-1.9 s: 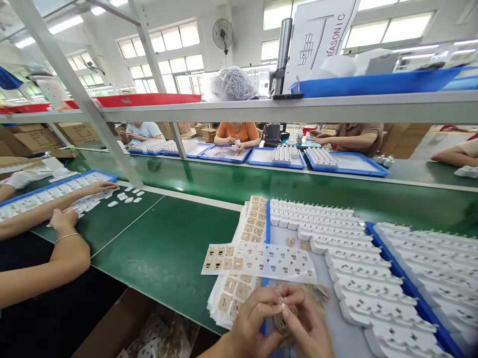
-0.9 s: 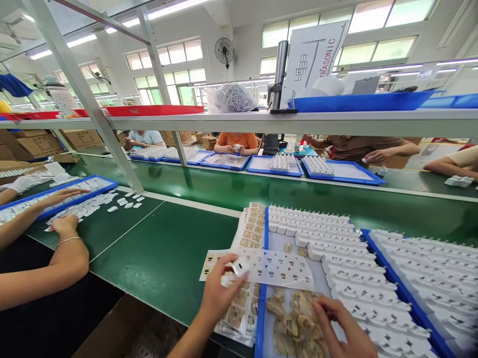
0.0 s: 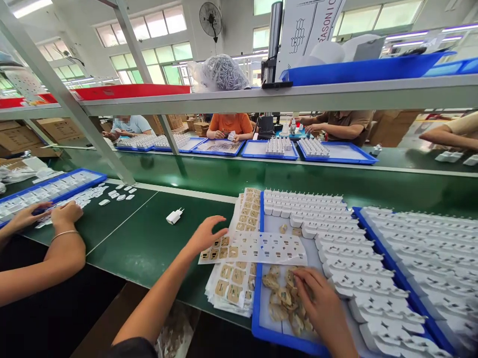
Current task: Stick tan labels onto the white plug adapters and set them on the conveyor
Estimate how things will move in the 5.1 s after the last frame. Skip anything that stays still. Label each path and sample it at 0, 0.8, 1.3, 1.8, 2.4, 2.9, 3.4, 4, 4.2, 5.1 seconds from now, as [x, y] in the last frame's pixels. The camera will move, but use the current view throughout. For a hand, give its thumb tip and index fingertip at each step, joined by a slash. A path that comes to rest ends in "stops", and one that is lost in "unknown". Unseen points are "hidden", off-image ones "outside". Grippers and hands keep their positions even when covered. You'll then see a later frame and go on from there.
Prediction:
white plug adapter: hidden hidden hidden hidden hidden [297, 284] [265, 285] [250, 286] [250, 292] [251, 293]
tan label: hidden hidden hidden [291, 300] outside hidden hidden [257, 316] [257, 293] [254, 293]
left hand: [222, 227]/[221, 219] [237, 240]/[232, 237] [242, 246]/[240, 240] [230, 238]/[230, 233] [343, 304]/[346, 279] [309, 308]/[296, 271] [263, 295]/[262, 272] [253, 303]/[257, 269] [251, 306]/[259, 275] [253, 307]/[262, 275]
right hand: [297, 280]/[292, 274] [257, 260]/[248, 256] [249, 260]/[243, 263] [293, 300]/[291, 303] outside unknown

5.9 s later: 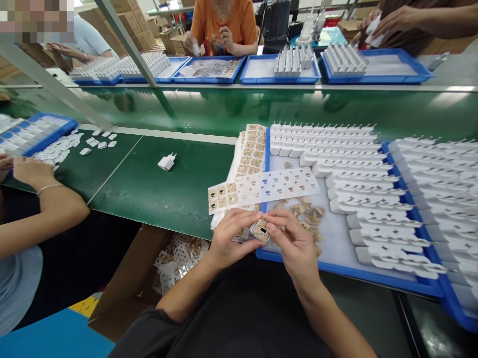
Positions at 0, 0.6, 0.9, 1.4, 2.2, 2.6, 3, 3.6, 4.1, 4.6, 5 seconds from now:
white plug adapter: [258, 230] [264, 234] [265, 235] [261, 231] [267, 236] [253, 220] [192, 167] [174, 163] stops
tan label: [261, 230] [266, 235] [266, 237] [264, 231] [269, 238] [289, 230] hidden hidden hidden hidden hidden
left hand: [266, 243]/[263, 216] [270, 241]/[270, 224] [269, 241]/[271, 226] [268, 243]/[264, 218] [268, 244]/[271, 224] [255, 231]/[253, 207] [196, 174]/[192, 163] [178, 168]/[174, 159] [227, 190]/[226, 187] [231, 189]/[230, 192] [233, 190]/[231, 194]
right hand: [270, 225]/[264, 219] [269, 229]/[270, 226] [269, 229]/[271, 230] [271, 235]/[267, 221] [274, 227]/[271, 225] [295, 234]/[294, 235] [318, 215]/[311, 212] [271, 198]/[266, 184] [249, 206]/[241, 200] [239, 195]/[230, 191] [237, 193]/[232, 194]

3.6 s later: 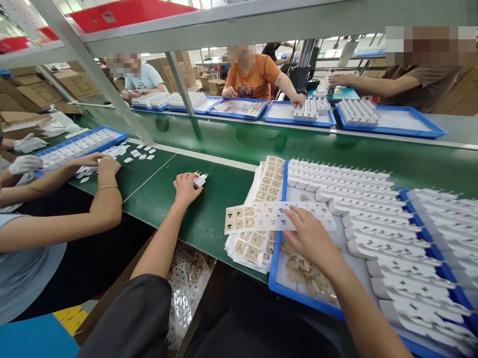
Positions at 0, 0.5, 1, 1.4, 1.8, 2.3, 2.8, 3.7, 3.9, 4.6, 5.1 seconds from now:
white plug adapter: hidden hidden hidden hidden hidden hidden [390, 310] [295, 268] [294, 268] [295, 267] [293, 261]
tan label: hidden hidden hidden hidden [289, 261] [307, 343] [325, 351] [306, 277] [304, 273] [300, 272] [296, 263]
left hand: [202, 186]/[199, 177] [244, 213]/[243, 210] [250, 213]/[247, 216] [253, 214]/[249, 218] [250, 213]/[247, 207] [404, 324]/[457, 337] [384, 325]/[401, 299] [293, 276]/[301, 259] [294, 276]/[301, 257] [292, 275]/[301, 259] [289, 270]/[294, 254]
right hand: [286, 228]/[282, 214] [265, 233]/[256, 225] [258, 220]/[250, 215] [257, 218]/[252, 218] [297, 266]/[294, 266] [322, 349]/outside [340, 353]/outside [319, 272]/[318, 274] [316, 269]/[316, 270] [309, 269]/[313, 269] [295, 270]/[304, 249]

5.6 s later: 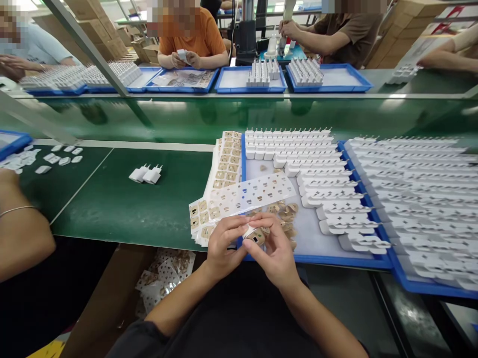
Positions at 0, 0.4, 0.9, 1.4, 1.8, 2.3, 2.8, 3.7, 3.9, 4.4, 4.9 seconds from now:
white plug adapter: [253, 236] [253, 238] [253, 239] [254, 239] [230, 214] [160, 175] [157, 179] [155, 183] stops
tan label: [256, 238] [255, 241] [255, 242] [255, 242] [274, 235] hidden hidden hidden hidden hidden hidden
left hand: [250, 239]/[249, 230] [252, 238]/[252, 233] [253, 239]/[253, 234] [254, 241]/[254, 231] [232, 223]/[226, 208] [164, 179]/[164, 171] [157, 185]/[164, 171] [204, 200]/[202, 200] [205, 200]/[203, 200] [207, 195]/[203, 192] [313, 211]/[317, 197]
right hand: [250, 238]/[251, 226] [260, 234]/[255, 228] [261, 233]/[254, 229] [260, 234]/[259, 228] [281, 234]/[279, 231] [292, 211]/[291, 206] [254, 210]/[250, 204] [216, 213]/[209, 211] [217, 213]/[210, 215] [256, 239]/[254, 241] [262, 253]/[261, 257]

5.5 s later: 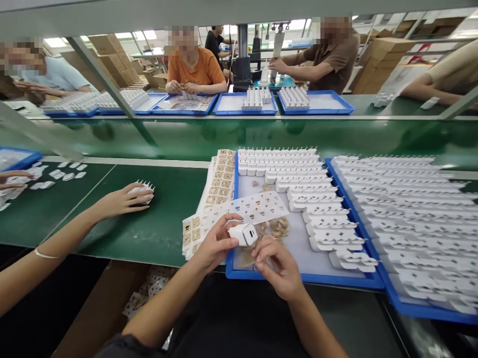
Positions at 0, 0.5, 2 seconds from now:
white plug adapter: [243, 235] [239, 243] [234, 245]
tan label: [253, 262] [240, 259] [235, 248]
left hand: [241, 241]/[240, 219] [239, 257]/[239, 233] [234, 252]/[234, 236]
right hand: [256, 262]/[255, 264] [248, 251]/[248, 253] [244, 243]/[247, 242]

